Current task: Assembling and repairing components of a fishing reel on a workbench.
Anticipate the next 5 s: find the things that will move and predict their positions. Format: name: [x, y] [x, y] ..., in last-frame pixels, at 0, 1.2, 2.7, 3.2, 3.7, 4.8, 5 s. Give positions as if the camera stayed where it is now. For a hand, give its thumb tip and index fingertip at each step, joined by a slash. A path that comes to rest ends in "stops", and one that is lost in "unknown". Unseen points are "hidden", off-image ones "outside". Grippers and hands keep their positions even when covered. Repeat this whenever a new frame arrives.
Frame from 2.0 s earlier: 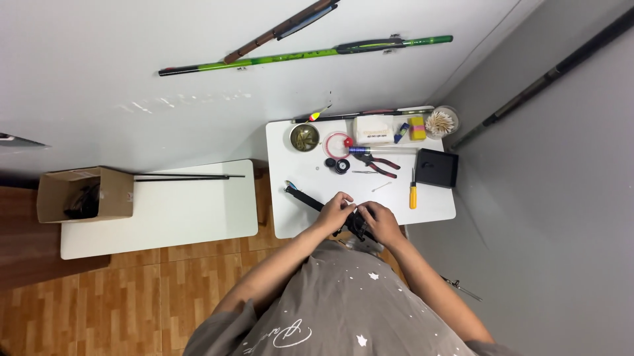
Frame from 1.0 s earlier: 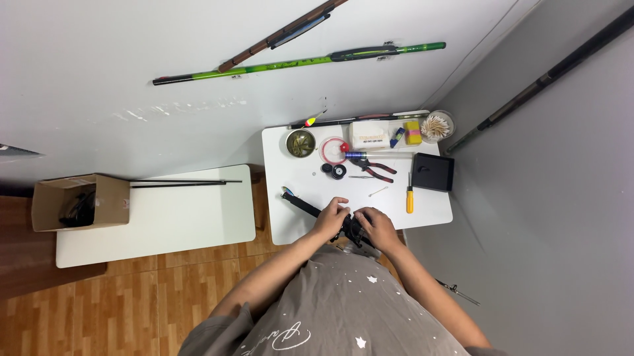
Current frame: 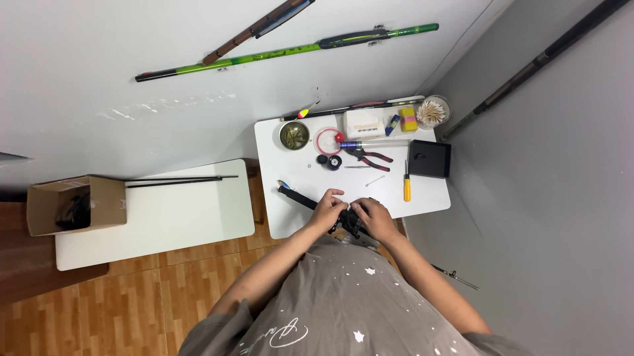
left hand: [345, 205]/[342, 193] [345, 202]/[339, 191] [343, 197]/[345, 192] [341, 194]/[344, 191] [337, 223]/[331, 222] [336, 217]/[330, 219] [336, 216]/[330, 219]
right hand: [353, 206]/[354, 206] [355, 205]/[356, 202] [356, 199]/[357, 196] [358, 200]/[353, 195] [345, 200]/[344, 199] [345, 197]/[342, 195] [339, 195]/[350, 198]

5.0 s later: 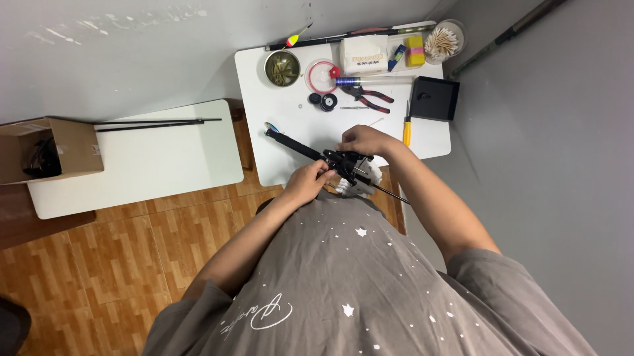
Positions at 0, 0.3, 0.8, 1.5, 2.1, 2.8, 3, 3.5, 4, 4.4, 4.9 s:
left hand: [333, 172]/[327, 175] [335, 173]/[326, 176] [334, 172]/[324, 175] [334, 159]/[328, 149] [336, 159]/[329, 149] [336, 158]/[329, 149] [337, 158]/[331, 148] [336, 156]/[331, 150] [341, 153]/[335, 154] [344, 157]/[333, 157] [343, 155]/[343, 155]
right hand: [337, 149]/[349, 152] [333, 150]/[345, 153] [342, 150]/[347, 152] [335, 144]/[344, 148] [334, 150]/[339, 147] [338, 149]/[344, 152] [334, 149]/[343, 152] [339, 151]/[346, 151] [344, 151]/[344, 153] [351, 153]/[351, 154] [370, 159]/[365, 157]

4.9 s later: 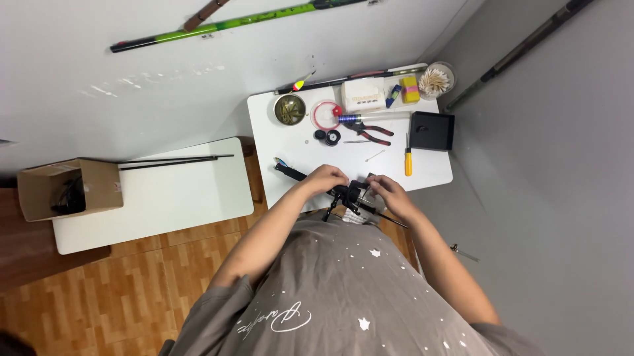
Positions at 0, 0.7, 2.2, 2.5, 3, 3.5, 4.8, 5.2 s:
left hand: [346, 181]/[346, 181] [341, 177]/[345, 171] [339, 174]/[341, 170] [336, 170]/[341, 172] [334, 193]/[324, 178] [337, 194]/[330, 175] stops
right hand: [372, 183]/[367, 182] [368, 204]/[369, 193] [363, 198]/[369, 186] [367, 196]/[370, 185] [350, 161]/[347, 156] [345, 177]/[339, 174] [343, 177]/[341, 180] [342, 175]/[341, 180]

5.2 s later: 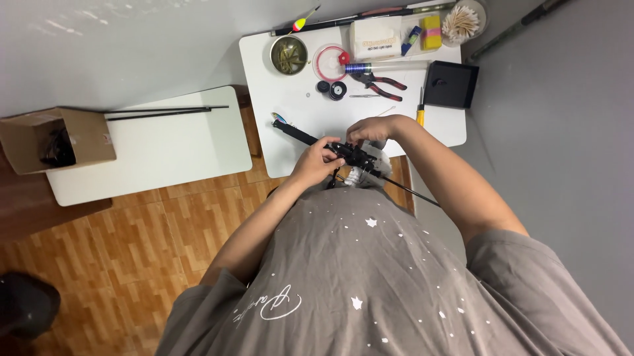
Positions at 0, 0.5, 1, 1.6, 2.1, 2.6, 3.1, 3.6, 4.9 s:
black and purple fishing reel: [355, 156] [353, 156] [357, 147] [353, 144] [344, 138] [350, 142] [346, 145] [355, 147] [347, 144]
left hand: [343, 162]/[339, 141] [343, 165]/[338, 142] [345, 175]/[340, 151] [315, 159]/[314, 170] [346, 173]/[344, 184] [305, 154]/[307, 167] [341, 176]/[341, 187] [322, 163]/[320, 176] [331, 176]/[323, 180]
right hand: [351, 140]/[350, 145] [357, 136]/[355, 137] [376, 176]/[376, 169] [388, 177]/[383, 177] [393, 173]/[387, 175] [390, 165]/[386, 157] [390, 161]/[381, 157] [393, 160]/[380, 159] [394, 161]/[387, 170]

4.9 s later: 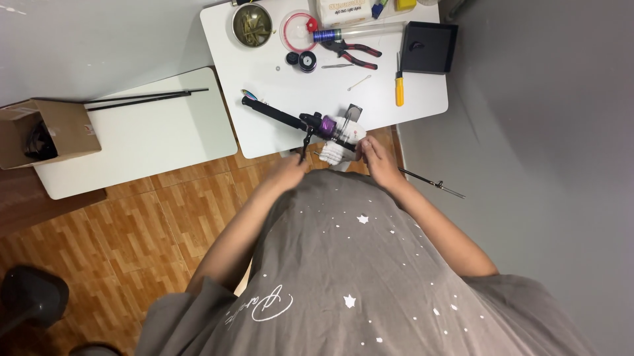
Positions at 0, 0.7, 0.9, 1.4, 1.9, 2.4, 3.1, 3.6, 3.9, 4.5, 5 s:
left hand: [306, 159]/[300, 164] [279, 143]/[278, 151] [301, 154]/[297, 153] [287, 139]/[275, 152] [324, 164]/[321, 165] [308, 156]/[303, 161] [329, 169]/[326, 170] [297, 144]/[295, 157] [326, 165]/[320, 167] [287, 142]/[283, 155] [297, 150]/[289, 157]
right hand: [364, 141]/[359, 151] [365, 143]/[359, 154] [365, 143]/[358, 154] [352, 152]/[346, 137] [348, 156]/[342, 132] [347, 159]/[338, 145] [356, 162]/[340, 140] [354, 166]/[340, 143] [354, 168]/[338, 143] [352, 169]/[340, 147] [352, 163]/[341, 136]

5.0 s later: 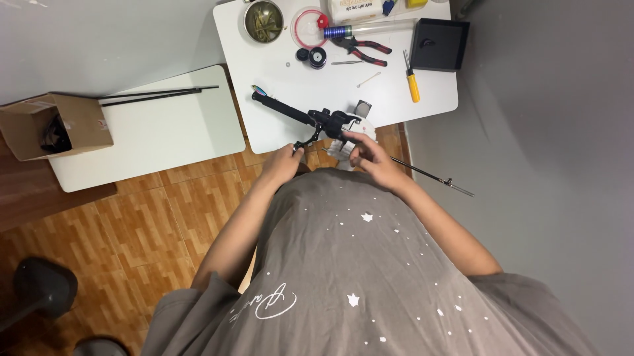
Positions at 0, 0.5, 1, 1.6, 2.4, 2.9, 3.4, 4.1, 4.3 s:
cotton swab: [369, 79] [369, 79] [369, 79] [369, 79] [369, 79] [369, 79] [370, 88] [367, 89] [362, 121]
left hand: [302, 148]/[294, 154] [335, 163]/[333, 166] [289, 140]/[281, 152] [304, 153]/[296, 157] [304, 153]/[298, 159] [342, 153]/[342, 130] [347, 154]/[344, 138] stops
right hand: [357, 162]/[345, 135] [358, 163]/[346, 132] [359, 164]/[347, 134] [353, 169]/[346, 141] [348, 155]/[348, 152] [351, 151]/[349, 153] [374, 104]/[369, 89] [372, 93]/[374, 89] [371, 119]/[365, 116]

